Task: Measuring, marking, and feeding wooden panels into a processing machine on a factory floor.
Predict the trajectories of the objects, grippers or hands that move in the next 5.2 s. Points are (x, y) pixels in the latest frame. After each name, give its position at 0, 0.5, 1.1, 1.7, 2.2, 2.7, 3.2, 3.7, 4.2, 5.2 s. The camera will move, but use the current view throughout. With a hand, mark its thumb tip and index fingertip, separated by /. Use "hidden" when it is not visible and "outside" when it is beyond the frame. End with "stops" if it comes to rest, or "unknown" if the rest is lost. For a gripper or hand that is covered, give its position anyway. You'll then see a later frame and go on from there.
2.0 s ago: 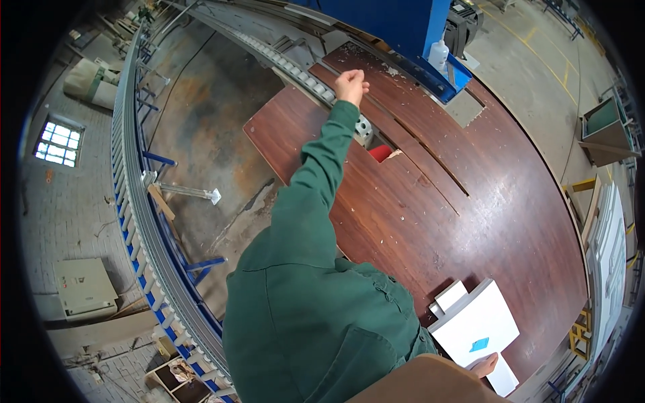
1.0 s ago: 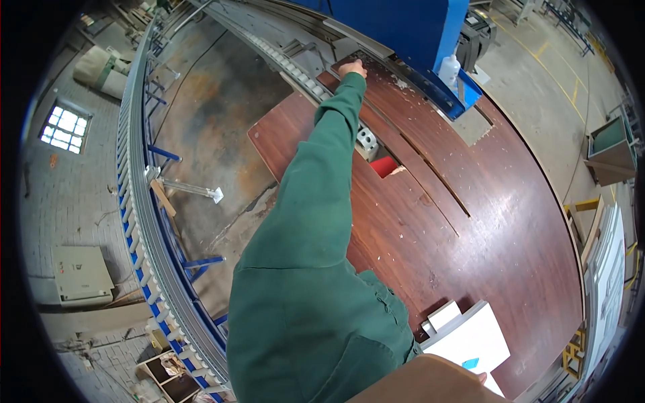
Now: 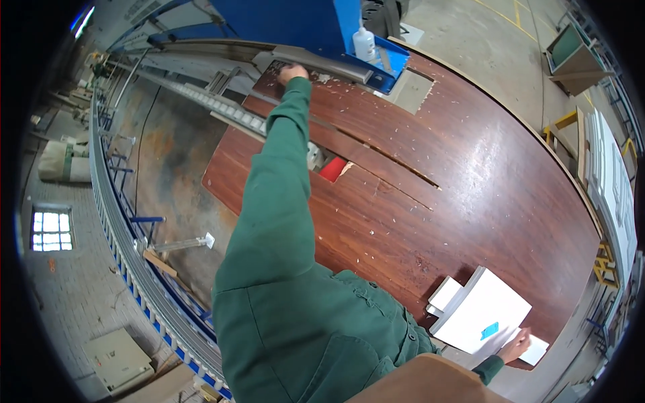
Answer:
wide white panel with blue label: (322, 63) (352, 66) (497, 113) (486, 321) (502, 376) (532, 396) hidden hidden (614, 323) (632, 243)
stack of white panels: (480, 309) (480, 309) (480, 309) (480, 309) (484, 320) (490, 322) (567, 358) (591, 349) (612, 318) (627, 244)
left hand: (294, 62)/(291, 68) (278, 57)/(274, 54) (330, 91)/(330, 93) (438, 306)/(434, 298) (435, 295)/(435, 290) (424, 306)/(426, 292) (538, 335)/(540, 323) (574, 332)/(573, 325) (602, 301)/(598, 297) (616, 234)/(613, 234)
right hand: (525, 330)/(528, 328) (446, 123)/(441, 123) (460, 130)/(460, 127) (511, 333)/(514, 323) (502, 324)/(494, 316) (500, 337)/(495, 325) (552, 373)/(553, 363) (578, 357)/(576, 349) (598, 327)/(595, 323) (619, 247)/(615, 246)

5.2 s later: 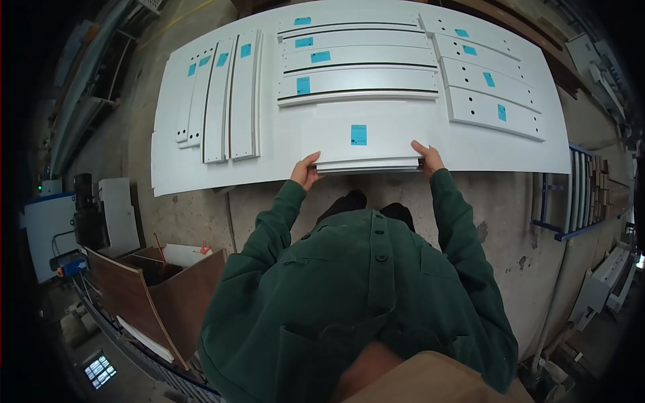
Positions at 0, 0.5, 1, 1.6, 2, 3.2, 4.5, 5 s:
wide white panel with blue label: (365, 136) (365, 136) (362, 137) (363, 92) (354, 70) hidden hidden hidden
stack of white panels: (365, 147) (376, 125) (376, 125) (376, 125) (376, 125) hidden hidden hidden
left hand: (315, 152)/(322, 153) (310, 152)/(303, 158) (307, 140)/(307, 152) (351, 130)/(346, 137) (366, 149)/(364, 149) (291, 360)/(297, 361) (206, 384)/(206, 380) (226, 390)/(230, 391)
right hand: (412, 144)/(410, 146) (417, 139)/(420, 140) (413, 136)/(413, 138) (392, 55)/(390, 52) (350, 36)/(352, 32) (160, 332)/(159, 326) (150, 338)/(136, 320) (150, 329)/(135, 317)

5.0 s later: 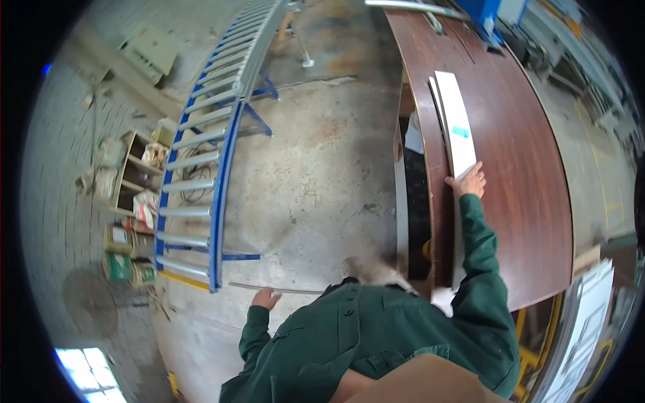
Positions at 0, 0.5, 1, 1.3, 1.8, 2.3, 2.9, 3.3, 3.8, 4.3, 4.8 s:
long narrow white board with blue label: (416, 6) (416, 6) (416, 6) (413, 5) (420, 11) (427, 29) (434, 52) (433, 47) (419, 25) (419, 29) (431, 29)
small metal blade: hidden hidden hidden hidden hidden hidden hidden hidden (492, 35) (504, 45) (494, 61)
left hand: (281, 295)/(272, 291) (319, 162)/(315, 157) (379, 38)/(378, 37) (411, 18)/(406, 8) (413, 21)/(412, 14) (402, 36)/(408, 28) (421, 62)/(432, 52) (417, 58)/(429, 49) (399, 40)/(414, 32) (416, 54)/(435, 46) (412, 33)/(422, 45)
right hand: (449, 181)/(482, 163) (451, 195)/(484, 172) (437, 85)/(451, 76) (440, 80)/(449, 79) (434, 81)/(442, 83) (454, 90)/(461, 91) (456, 117)/(461, 118) (467, 87)/(470, 89) (497, 41)/(499, 45) (504, 52)/(507, 53) (500, 75)/(498, 77)

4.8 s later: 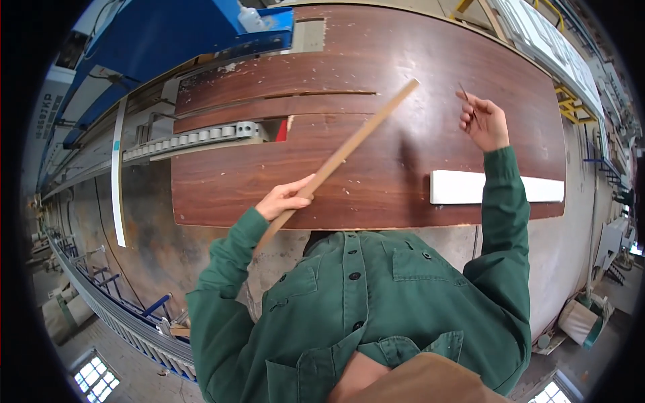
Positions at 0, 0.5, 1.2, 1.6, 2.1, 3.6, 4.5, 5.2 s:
long narrow white board with blue label: (328, 169) (401, 244) (409, 259) (409, 261) (414, 260) (470, 264) (476, 272) (394, 265)
small metal blade: (465, 96) (487, 163) (482, 203) (483, 204) (480, 205) (492, 172) (503, 188) (489, 206)
left hand: (307, 202)/(314, 178) (336, 277)/(344, 248) (344, 298)/(346, 269) (342, 300)/(348, 270) (343, 303)/(349, 272) (333, 290)/(344, 268) (321, 292)/(334, 276) (311, 296)/(329, 281)
right hand: (475, 97)/(457, 92) (480, 169)/(473, 153) (477, 203)/(476, 181) (475, 206)/(477, 185) (476, 209)/(473, 190) (487, 164)/(471, 173) (490, 197)/(482, 200) (487, 209)/(478, 188)

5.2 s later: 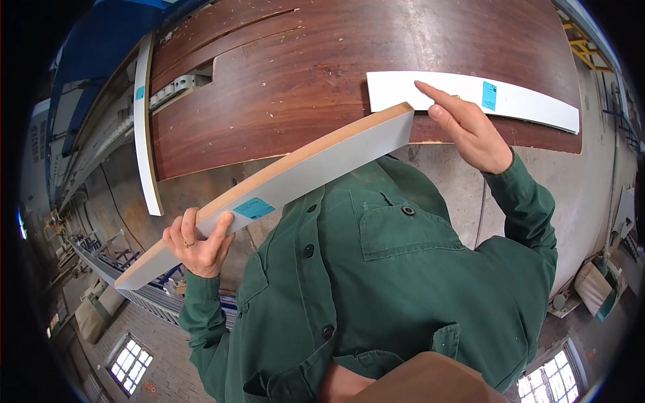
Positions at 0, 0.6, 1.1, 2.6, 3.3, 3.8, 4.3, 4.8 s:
long narrow white board with blue label: (272, 188) (274, 192) (268, 198) (263, 196) (265, 203) (265, 207) stops
small metal blade: (428, 98) (418, 124) (419, 125) (422, 120) (430, 134) (435, 138) (432, 141) (432, 144)
left hand: (228, 232)/(226, 213) (225, 233)/(230, 218) (213, 232)/(222, 225) (211, 235)/(216, 230) (213, 239)/(214, 238) stops
right hand: (436, 108)/(421, 80) (424, 131)/(417, 111) (426, 135)/(421, 127) (434, 126)/(418, 111) (441, 142)/(437, 129) (442, 147)/(438, 135) (440, 151)/(438, 137) (442, 156)/(440, 142)

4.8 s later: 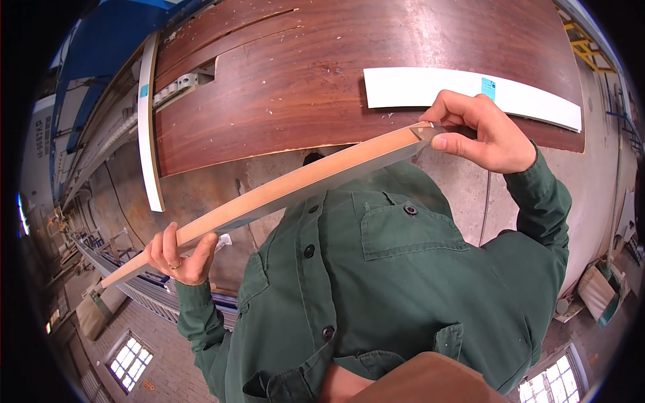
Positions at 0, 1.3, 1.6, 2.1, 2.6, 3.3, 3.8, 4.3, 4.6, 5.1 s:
long narrow white board with blue label: (258, 203) (99, 222) (139, 183) (183, 185) (194, 178) (195, 177) (191, 182) (192, 184) (191, 180) (192, 178)
small metal blade: (425, 132) (391, 50) (349, 55) (356, 76) (387, 89) (348, 111) (349, 113) (347, 99) (359, 89) (347, 110)
left hand: (210, 232)/(208, 230) (56, 247)/(62, 218) (81, 259)/(94, 233) (104, 243)/(124, 222) (112, 230)/(135, 215) (115, 237)/(131, 221) (110, 247)/(132, 233) (107, 245)/(131, 231) (109, 241)/(132, 227) (108, 238)/(130, 224)
right hand: (436, 144)/(434, 131) (374, 68)/(375, 72) (334, 59)/(326, 50) (336, 93)/(328, 89) (367, 113)/(350, 89) (351, 122)/(353, 84) (352, 125)/(349, 94) (356, 110)/(348, 96) (364, 95)/(352, 78) (350, 120)/(348, 91)

